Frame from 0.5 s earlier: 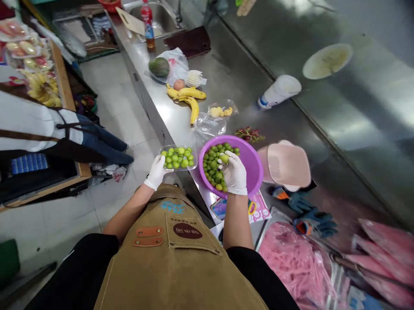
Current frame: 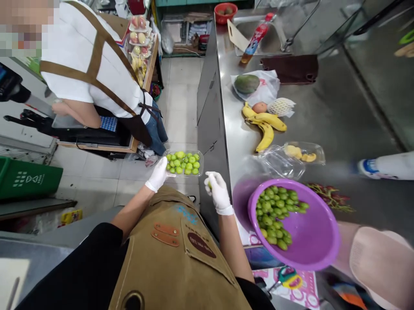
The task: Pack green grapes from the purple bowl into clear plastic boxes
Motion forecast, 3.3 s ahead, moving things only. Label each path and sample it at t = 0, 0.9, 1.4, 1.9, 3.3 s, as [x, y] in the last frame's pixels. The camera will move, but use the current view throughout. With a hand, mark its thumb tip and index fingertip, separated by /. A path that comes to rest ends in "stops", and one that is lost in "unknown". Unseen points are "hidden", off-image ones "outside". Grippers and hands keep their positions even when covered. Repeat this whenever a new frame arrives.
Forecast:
clear plastic box of green grapes: [184, 164] [99, 151] [76, 145] [82, 138] [84, 140]
single green grape: [210, 184] [160, 175] [140, 171] [140, 171] hidden
left hand: [167, 154]/[171, 156] [80, 157]/[83, 162] [61, 154]/[69, 156] [72, 145]/[78, 146] [78, 143]/[85, 145]
right hand: [209, 172]/[207, 174] [125, 157]/[131, 156] [135, 162]/[142, 165] [134, 162]/[141, 165] [139, 167]/[146, 171]

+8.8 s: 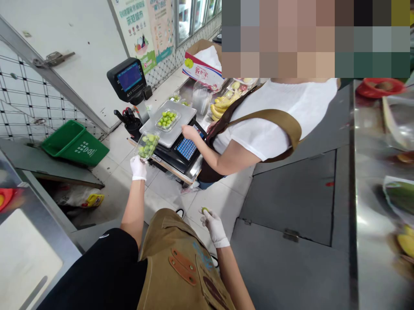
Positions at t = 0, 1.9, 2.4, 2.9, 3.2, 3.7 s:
single green grape: [204, 211] [243, 268] outside hidden hidden hidden
right hand: [202, 210]/[203, 209] [247, 262]/[242, 258] outside outside outside outside

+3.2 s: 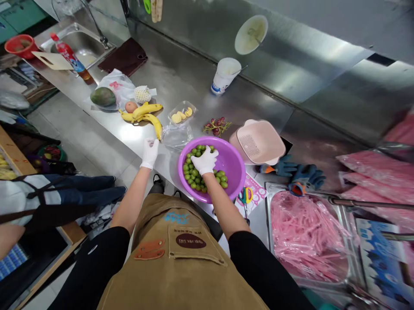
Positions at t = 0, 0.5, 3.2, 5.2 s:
clear plastic grape box: [177, 136] [176, 137] hidden [157, 157]
left hand: [157, 140]/[153, 140] [158, 139]/[157, 136] [90, 140]/[92, 144] [103, 118]/[100, 123]
right hand: [192, 158]/[205, 148] [205, 158]/[208, 154] [106, 134]/[110, 134] [117, 130]/[119, 125]

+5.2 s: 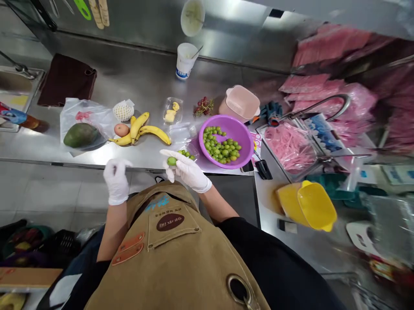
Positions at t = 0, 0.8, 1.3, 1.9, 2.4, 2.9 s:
single green grape: [171, 161] [411, 272] hidden hidden hidden hidden
left hand: [122, 159]/[121, 167] [251, 202]/[250, 191] [227, 183]/[225, 186] [174, 170]/[171, 170] [174, 173]/[169, 168] unknown
right hand: [179, 159]/[162, 154] outside/[384, 247] [269, 168]/[267, 158] [224, 164]/[213, 148] [222, 159]/[218, 153] [220, 158]/[217, 156]

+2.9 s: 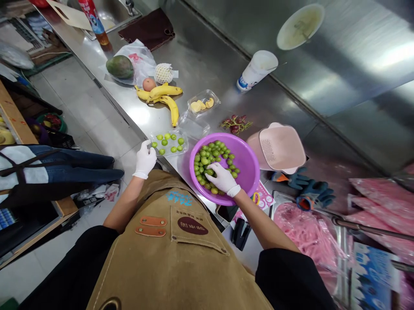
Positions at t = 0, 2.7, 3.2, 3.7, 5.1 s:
clear plastic grape box: hidden hidden [199, 169] hidden [186, 180]
right hand: [207, 173]/[206, 170] [228, 154]/[229, 155] [210, 167]/[206, 161] [218, 164]/[218, 155] [215, 173]/[212, 172]

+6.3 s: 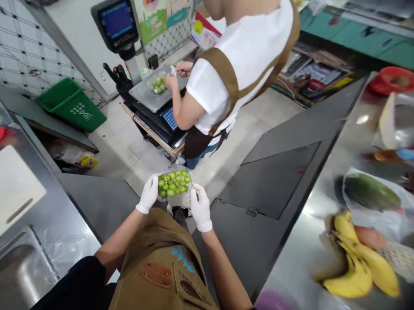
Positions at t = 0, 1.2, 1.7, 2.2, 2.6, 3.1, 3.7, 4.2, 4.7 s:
clear plastic grape box: [174, 183] [141, 103] [145, 98] [149, 93] [149, 93] hidden hidden hidden hidden
left hand: [157, 177]/[162, 179] [130, 103]/[135, 111] unknown

